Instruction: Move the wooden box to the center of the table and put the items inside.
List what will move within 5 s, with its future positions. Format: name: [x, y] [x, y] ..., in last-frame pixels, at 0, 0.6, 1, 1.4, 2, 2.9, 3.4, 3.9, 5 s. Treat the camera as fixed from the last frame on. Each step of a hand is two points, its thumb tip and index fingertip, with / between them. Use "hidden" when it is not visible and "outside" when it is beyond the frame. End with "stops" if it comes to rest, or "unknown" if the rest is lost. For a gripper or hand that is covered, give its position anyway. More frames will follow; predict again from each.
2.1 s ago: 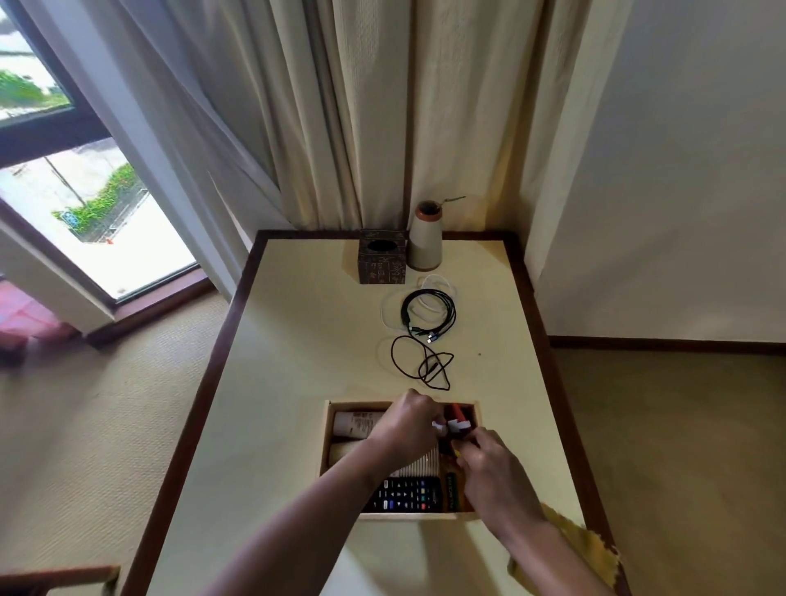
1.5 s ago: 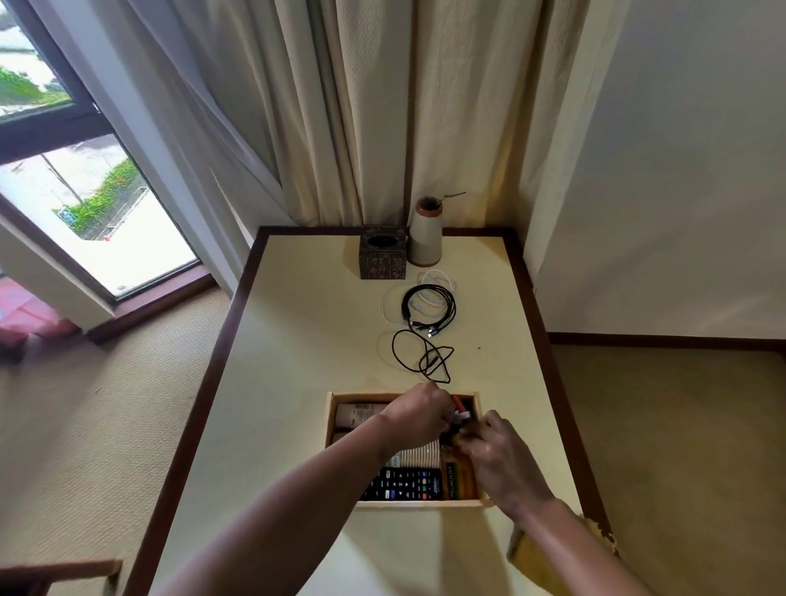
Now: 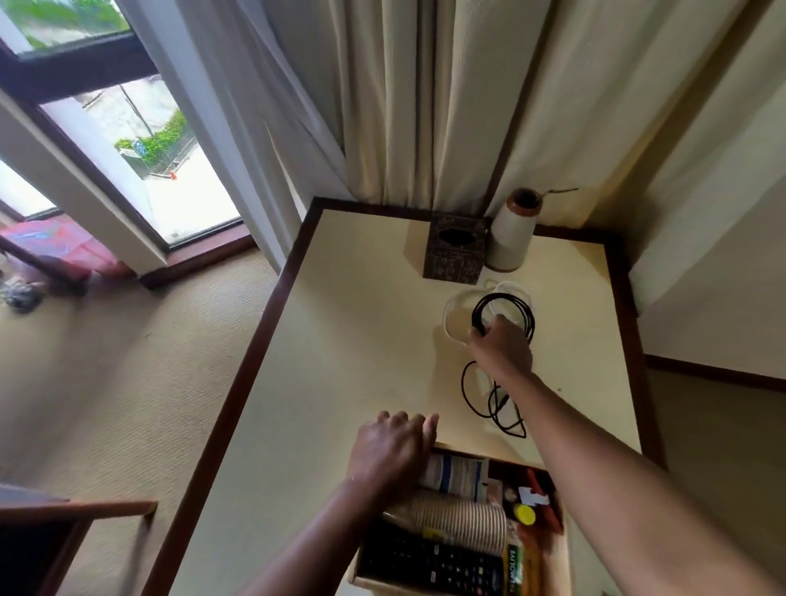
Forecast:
black cable: [504, 321] [502, 379] [561, 328] [556, 366] [592, 241] [503, 430] [547, 236] [497, 531] [515, 513]
left hand: [435, 417]/[421, 427] [481, 361]/[441, 282] [555, 314]/[526, 357] [595, 323]/[571, 421] [647, 269]/[629, 327] [445, 324]/[511, 497] [622, 271]/[599, 313] [519, 443]/[535, 546] [524, 421]/[504, 528]
right hand: [476, 327]/[486, 332] [569, 369]/[543, 366] [601, 391]/[564, 392] [599, 335]/[573, 355] [466, 417]/[461, 455] [577, 354]/[555, 401] [466, 447]/[425, 452] [615, 416]/[597, 430] [669, 438]/[615, 453]

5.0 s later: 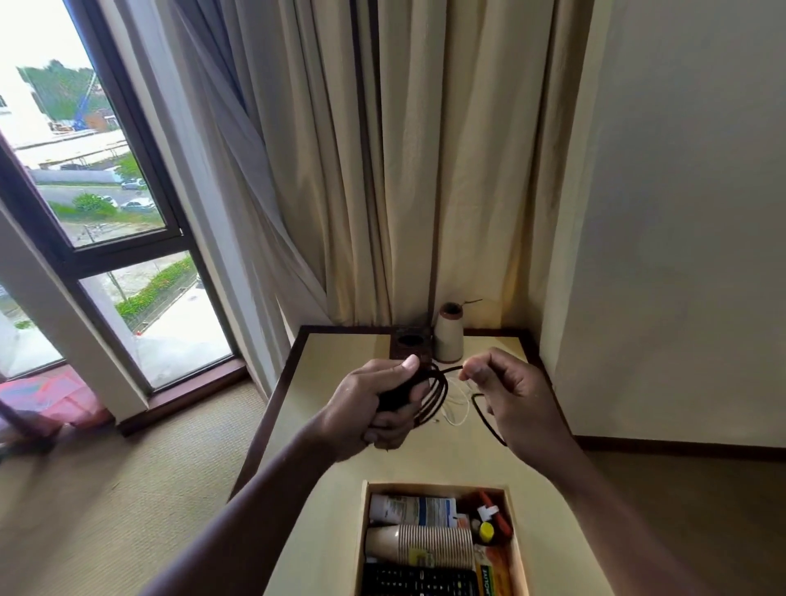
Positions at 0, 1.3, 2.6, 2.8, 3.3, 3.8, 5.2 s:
black cable: [419, 393] [436, 404] [439, 422] [435, 423] [434, 424] [430, 439] [436, 443]
left hand: [418, 360]/[416, 399] [433, 348]/[422, 395] [417, 383]/[415, 406] [413, 383]/[411, 405] [420, 378]/[418, 402] [425, 385]/[411, 406] [433, 393]/[430, 414]
right hand: [472, 363]/[461, 379] [466, 360]/[449, 363] [442, 366]/[437, 380] [456, 375]/[455, 389] [435, 412]/[454, 408] [448, 408]/[427, 399] [441, 423]/[442, 388]

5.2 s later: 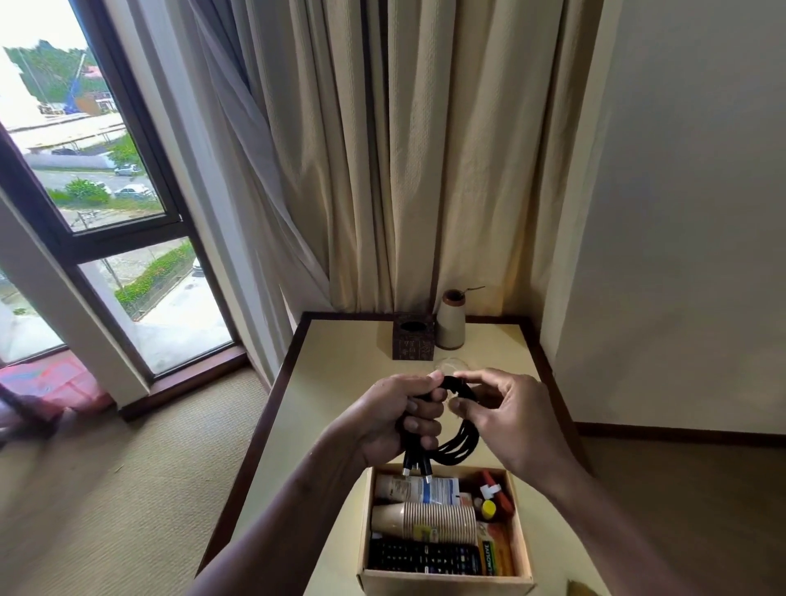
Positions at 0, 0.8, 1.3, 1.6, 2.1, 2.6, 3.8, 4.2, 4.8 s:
black cable: [446, 424] [503, 526] [500, 523] [495, 548] [496, 541] [492, 533] [499, 549] [499, 540] [499, 540]
white cable: [451, 367] [451, 367] [451, 367] [451, 367] [451, 367] [451, 367] [451, 367] [451, 367] [427, 318]
left hand: [443, 376]/[440, 395] [391, 485]/[396, 480] [391, 492]/[387, 471] [392, 493]/[386, 471] [390, 494]/[385, 471] [391, 494]/[385, 471] [393, 494]/[387, 473] [390, 468]/[383, 455] [390, 471]/[386, 468]
right hand: [450, 404]/[451, 371] [529, 510]/[521, 508] [524, 501]/[513, 505] [504, 511]/[491, 518] [508, 534]/[512, 537] [495, 543]/[505, 539] [481, 495]/[480, 500] [466, 431]/[461, 443] [466, 414]/[456, 403]

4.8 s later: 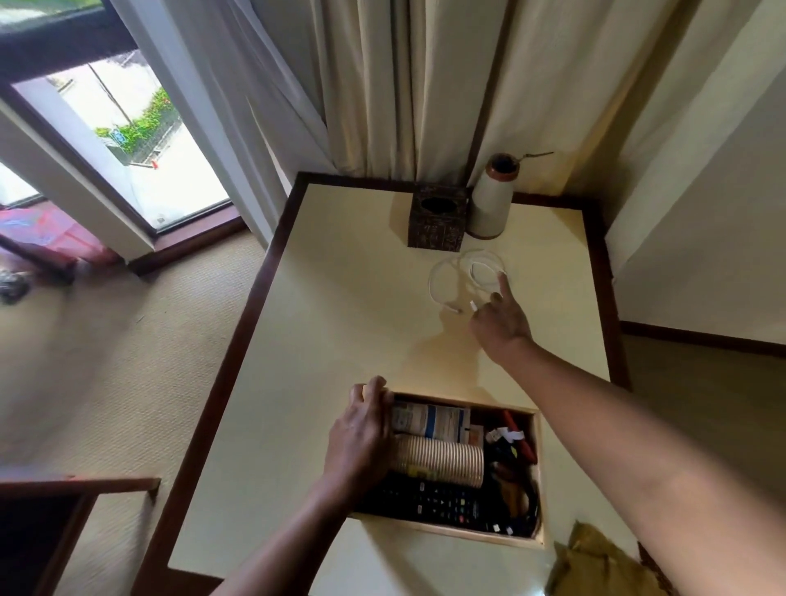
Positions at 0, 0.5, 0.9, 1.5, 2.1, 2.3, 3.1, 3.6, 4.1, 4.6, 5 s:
white cable: [473, 278] [491, 320] [497, 400] [438, 395] [489, 395] [474, 276] [489, 364] [463, 345] [477, 405] [456, 379] [474, 479]
left hand: [388, 394]/[384, 387] [393, 396]/[390, 385] [474, 386]/[481, 406] [509, 272]/[500, 294] [488, 403]/[530, 455] [485, 263]/[584, 310] [489, 358]/[560, 431] [477, 341]/[461, 373] [472, 387]/[520, 443] [478, 383]/[466, 417] [475, 410]/[454, 472]
right hand: [493, 325]/[482, 308] [491, 370]/[475, 356] [504, 400]/[504, 375] [439, 405]/[409, 391] [523, 338]/[486, 336] [431, 406]/[400, 405] [517, 352]/[480, 344] [483, 443]/[456, 432] [517, 390]/[489, 394] [475, 463]/[444, 434] [517, 423]/[498, 417]

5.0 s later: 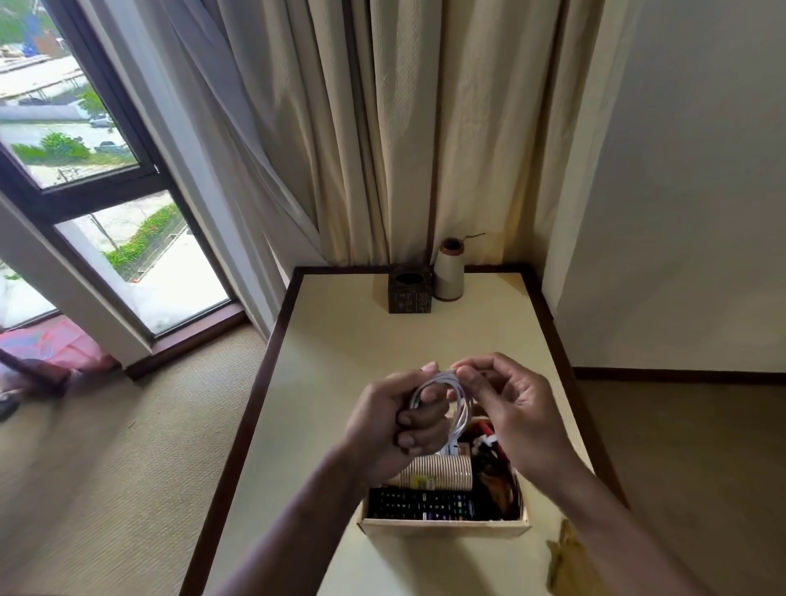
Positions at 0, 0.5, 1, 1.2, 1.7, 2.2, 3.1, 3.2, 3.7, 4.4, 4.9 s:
wooden box: [442, 477] [442, 477] [442, 477] [442, 477] [442, 477] [442, 477] [442, 477] [442, 477] [445, 470] [450, 467] [361, 352]
white cable: [443, 408] [435, 420] [434, 420] [435, 422] [438, 425] [496, 484] [487, 488] stops
left hand: [439, 369]/[430, 401] [417, 383]/[431, 408] [417, 385]/[434, 409] [419, 383]/[437, 407] [431, 384]/[434, 413] [394, 431]/[403, 430] [388, 441]/[377, 416] [388, 440]/[373, 411] [376, 459]/[367, 443] [374, 453]/[378, 438] [299, 347]/[303, 332]
right hand: [464, 372]/[453, 372] [451, 391]/[453, 396] [437, 412]/[441, 403] [433, 416]/[443, 408] [448, 420]/[445, 402] [498, 465]/[497, 462] [491, 485]/[494, 480] [493, 471]/[493, 469] [509, 470]/[520, 450] [523, 461]/[504, 453] [435, 348]/[425, 341]

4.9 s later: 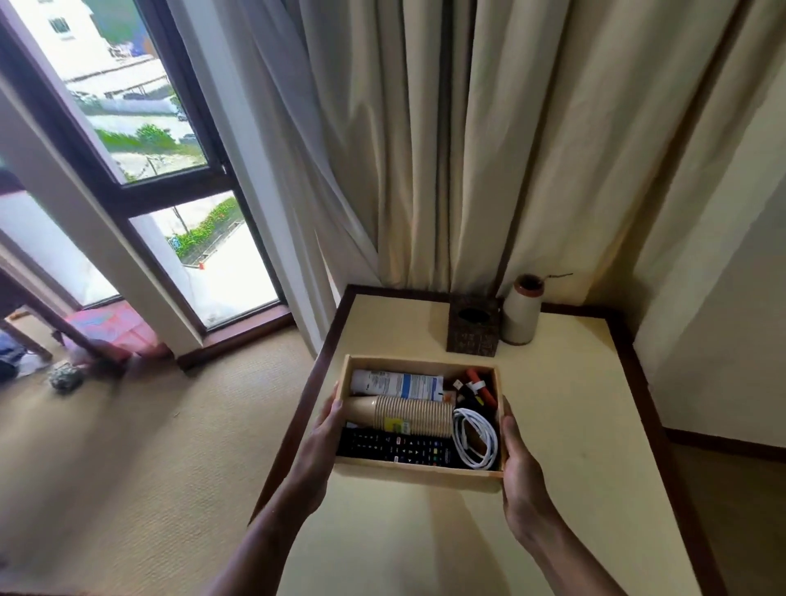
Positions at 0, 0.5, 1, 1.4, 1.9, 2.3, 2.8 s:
wooden box: [419, 420] [370, 321] [379, 312] [379, 312] [386, 302] stops
dark patterned tissue box: [473, 327] [473, 327] [473, 327] [470, 317] [467, 302] stops
left hand: [346, 396]/[351, 374] [323, 309]/[333, 303] [330, 303]/[313, 308] [382, 341]/[321, 317] [387, 326]/[341, 306] [387, 325]/[336, 302] [448, 381]/[440, 360]
right hand: [506, 416]/[491, 400] [429, 318]/[412, 324] [447, 308]/[433, 305] [459, 348]/[466, 311] [450, 320]/[457, 291] [454, 314]/[457, 284] [498, 318]/[536, 299]

